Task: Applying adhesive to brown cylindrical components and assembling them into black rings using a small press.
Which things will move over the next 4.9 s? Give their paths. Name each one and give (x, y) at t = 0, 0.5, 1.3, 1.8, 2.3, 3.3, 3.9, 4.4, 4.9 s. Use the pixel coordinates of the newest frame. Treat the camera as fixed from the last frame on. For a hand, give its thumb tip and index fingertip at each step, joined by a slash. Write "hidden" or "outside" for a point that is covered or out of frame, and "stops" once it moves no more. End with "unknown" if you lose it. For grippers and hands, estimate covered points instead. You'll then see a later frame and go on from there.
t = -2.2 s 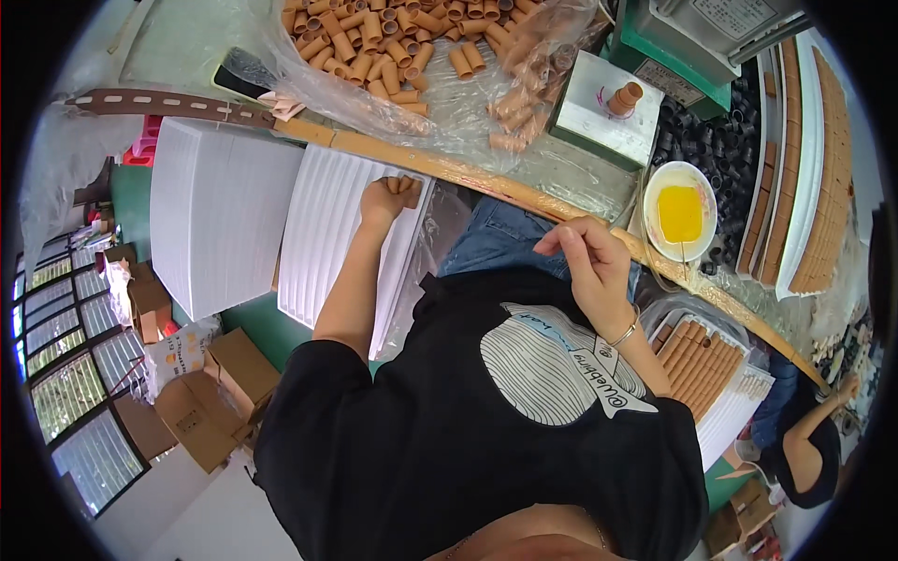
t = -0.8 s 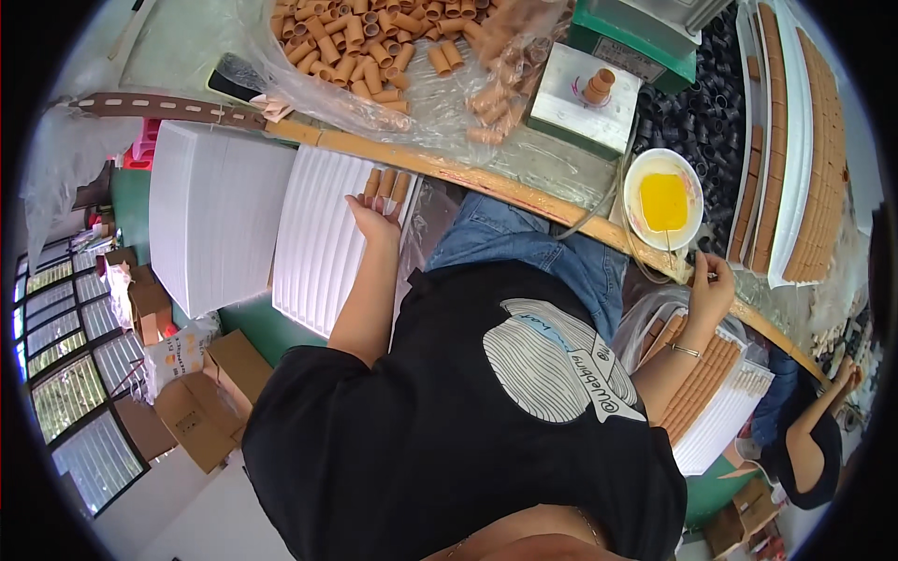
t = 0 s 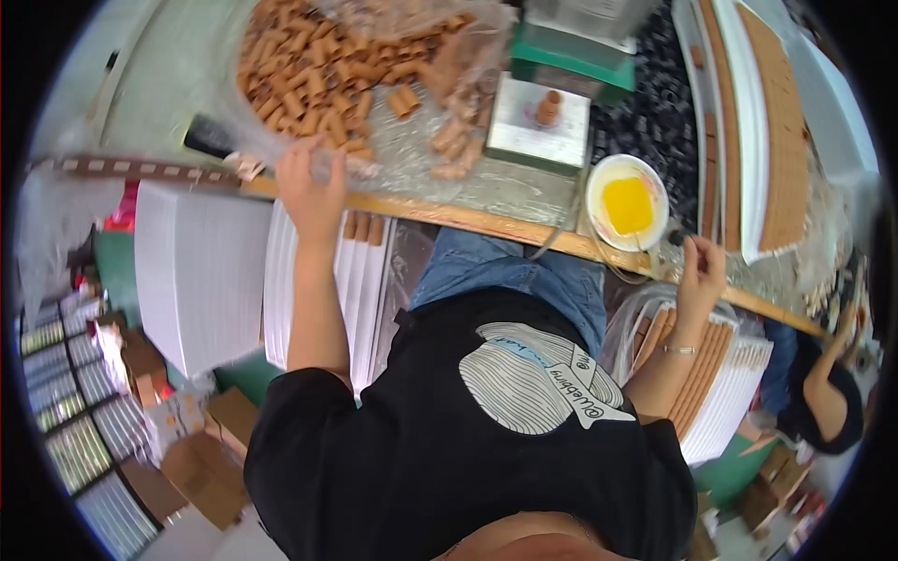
assembled brown tube: (549, 107) (549, 107) (549, 107) (549, 107) (549, 107) (539, 111) (537, 254) (551, 266) (572, 226)
brown tube: hidden (397, 137) (581, 176) (558, 156) (565, 165) (559, 117) (545, 108) stops
black plastic ring: (676, 238) (639, 214) (593, 176) (557, 160) (585, 179) hidden hidden hidden hidden
short brown cap: hidden hidden hidden (764, 234) (615, 187) hidden hidden hidden hidden
left hand: (338, 156)/(328, 145) (383, 138)/(381, 120) (560, 170)/(578, 168) (533, 152)/(550, 146) (548, 160)/(549, 140) (476, 106)/(468, 83) (538, 226)/(545, 212) (527, 278)/(539, 274) (561, 234)/(571, 208)
right hand: (690, 242)/(692, 243) (643, 227)/(648, 223) (619, 201)/(637, 191) (756, 227)/(769, 236) (600, 194)/(635, 142) (527, 122)/(542, 103) (552, 252)/(557, 242) (553, 275)/(562, 258) (571, 211)/(594, 222)

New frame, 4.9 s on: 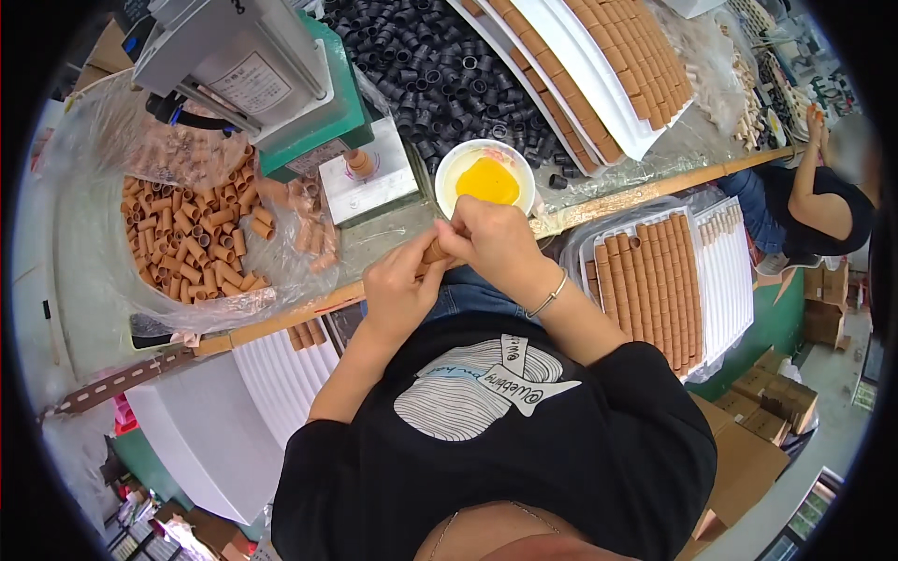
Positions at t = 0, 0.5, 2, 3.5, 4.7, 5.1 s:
assembled brown tube: (436, 251) (248, 253) (410, 234) (342, 208) (387, 286) (411, 266)
brown tube: (359, 163) (359, 163) (359, 163) (359, 163) (412, 305) (420, 243)
brown tube: hidden hidden (421, 213) (409, 172) (359, 163) (359, 163)
black plastic ring: (557, 181) (567, 184) (427, 204) hidden hidden hidden
left hand: (442, 257)/(435, 232) (251, 243)/(246, 235) (402, 206)/(418, 188) (364, 185)/(337, 164) (416, 315)/(427, 252) (437, 249)/(407, 254)
right hand: (433, 236)/(462, 230) (571, 190)/(564, 176) (478, 194)/(488, 174) (406, 189)/(408, 168) (412, 287)/(412, 277) (422, 233)/(451, 233)

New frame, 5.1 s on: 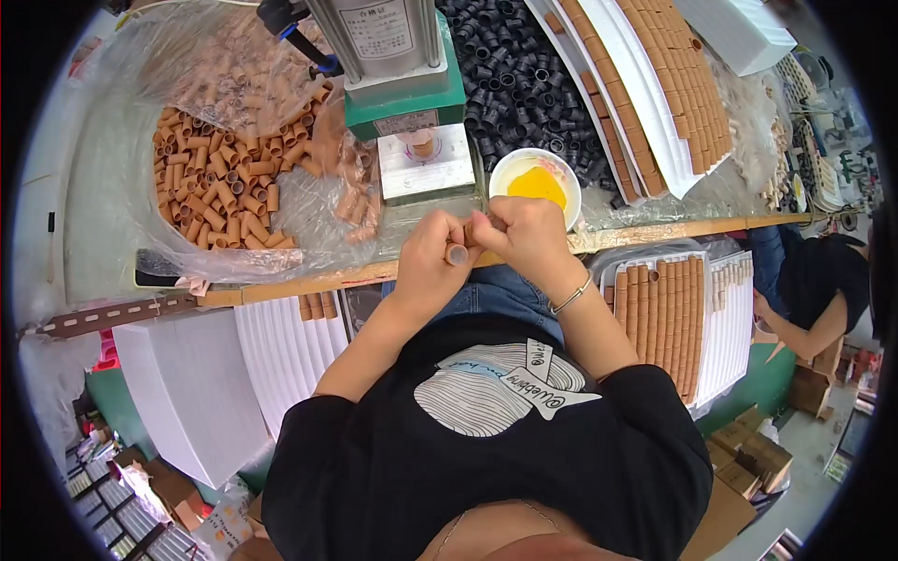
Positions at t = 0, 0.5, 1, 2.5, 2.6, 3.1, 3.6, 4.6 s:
assembled brown tube: (456, 254) (252, 231) (278, 232) (439, 214) (435, 214) (434, 236) (403, 155) (426, 277)
brown tube: (471, 233) (255, 216) (277, 217) (435, 194) (432, 194) (446, 221) (438, 233) (423, 258)
brown tube: (421, 142) (421, 142) (421, 142) (421, 142) (421, 142) (421, 142) (421, 144) (467, 265)
brown tube: hidden hidden (270, 195) (465, 194) (459, 192) (449, 165) (439, 141) (423, 142)
black plastic ring: hidden (573, 150) (557, 183) (475, 186) (475, 189) hidden hidden hidden
short brown cap: hidden hidden hidden (688, 132) (687, 133) (465, 210) hidden hidden
left hand: (481, 244)/(453, 242) (262, 224)/(253, 215) (283, 237)/(282, 215) (465, 213)/(446, 193) (460, 209)/(441, 190) (445, 223)/(447, 207) (419, 166)/(408, 148) (475, 284)/(456, 256)
right hand: (472, 224)/(498, 230) (564, 146)/(570, 148) (569, 188)/(569, 186) (673, 134)/(688, 136) (678, 141)/(691, 143) (480, 217)/(464, 192) (437, 154)/(448, 131) (468, 246)/(482, 246)

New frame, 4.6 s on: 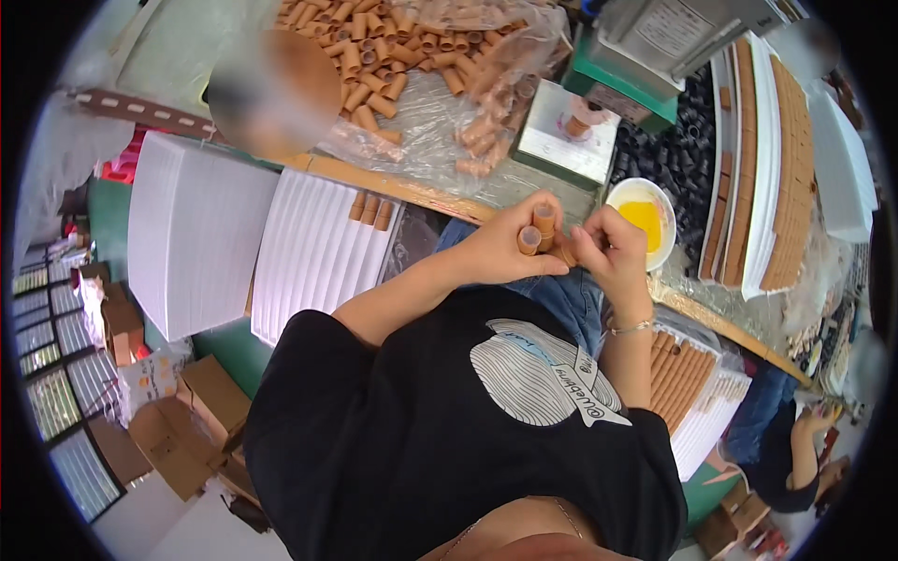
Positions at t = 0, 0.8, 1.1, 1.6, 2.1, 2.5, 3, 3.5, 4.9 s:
assembled brown tube: (529, 240) (343, 223) (341, 205) stops
brown tube: (543, 222) (327, 221) (330, 205) stops
brown tube: (565, 250) (358, 210) (320, 205) stops
brown tube: hidden hidden hidden hidden hidden (379, 151) (571, 196) (599, 195) (493, 171)
black plastic ring: hidden hidden hidden hidden hidden (650, 235) (654, 229) (624, 205) (511, 170)
left hand: (562, 270)/(559, 236) (346, 231)/(334, 228) (343, 220)/(328, 214) (322, 197)/(313, 196) (376, 128)/(381, 116) (380, 131)/(384, 125) (565, 212)/(578, 191) (604, 215)/(611, 195) (499, 195)/(511, 175)
right hand: (573, 233)/(584, 240) (689, 237)/(687, 253) (685, 233)/(683, 238) (685, 236)/(684, 240) (694, 244)/(692, 245) (653, 246)/(659, 243) (656, 241)/(663, 241) (635, 223)/(644, 223) (766, 242)/(774, 246)

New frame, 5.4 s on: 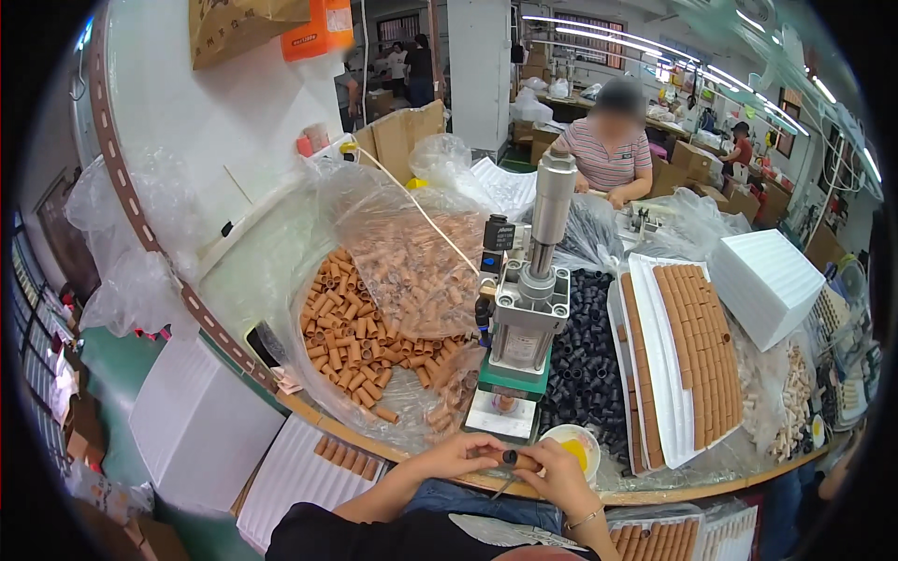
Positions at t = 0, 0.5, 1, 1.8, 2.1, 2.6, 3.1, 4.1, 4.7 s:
brown tube: (494, 454) (490, 462) (520, 469) (529, 471) hidden hidden hidden (551, 468) (570, 466)
short brown cap: (526, 461) (508, 466) hidden hidden hidden hidden hidden hidden hidden
left hand: (495, 467)/(505, 450) (496, 473)/(500, 457) (473, 460)/(479, 421) outside outside unknown
right hand: (517, 476)/(523, 454) (502, 478)/(504, 460) (508, 482)/(516, 463) (516, 486)/(526, 467) (509, 485)/(519, 468) (518, 483)/(529, 465) (522, 475)/(534, 460) (535, 480)/(547, 462) (554, 477)/(567, 459)

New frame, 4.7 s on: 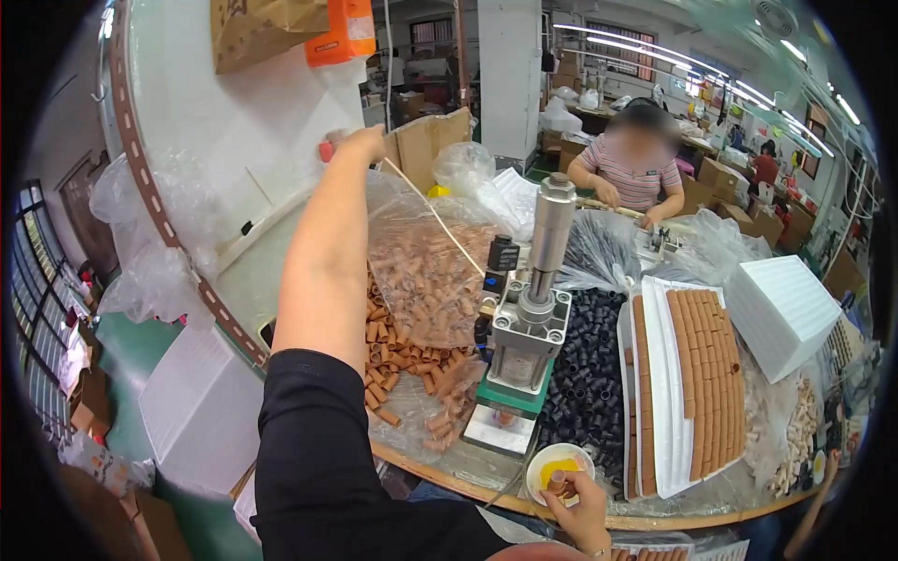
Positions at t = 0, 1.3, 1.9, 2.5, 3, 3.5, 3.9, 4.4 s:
brown tube: (505, 418) (505, 418) (505, 418) (505, 418) (505, 418) (495, 410) (475, 449) (512, 486)
brown tube: (560, 485) (551, 486) (560, 484) (558, 482) (545, 474) (513, 418) (505, 416) (505, 416)
left hand: (377, 153)/(382, 126) (372, 170)/(373, 164) (376, 168)/(372, 152) (370, 180)/(369, 159) (385, 374)/(384, 373) (496, 421)/(497, 400) (469, 464)/(468, 436) (499, 501)/(492, 477)
right hand: (543, 494)/(558, 479) (536, 495)/(551, 480) (544, 494)/(560, 479) (541, 494)/(557, 478) (531, 484)/(544, 473) (509, 422)/(520, 416) (507, 447)/(526, 431) (503, 490)/(516, 489)

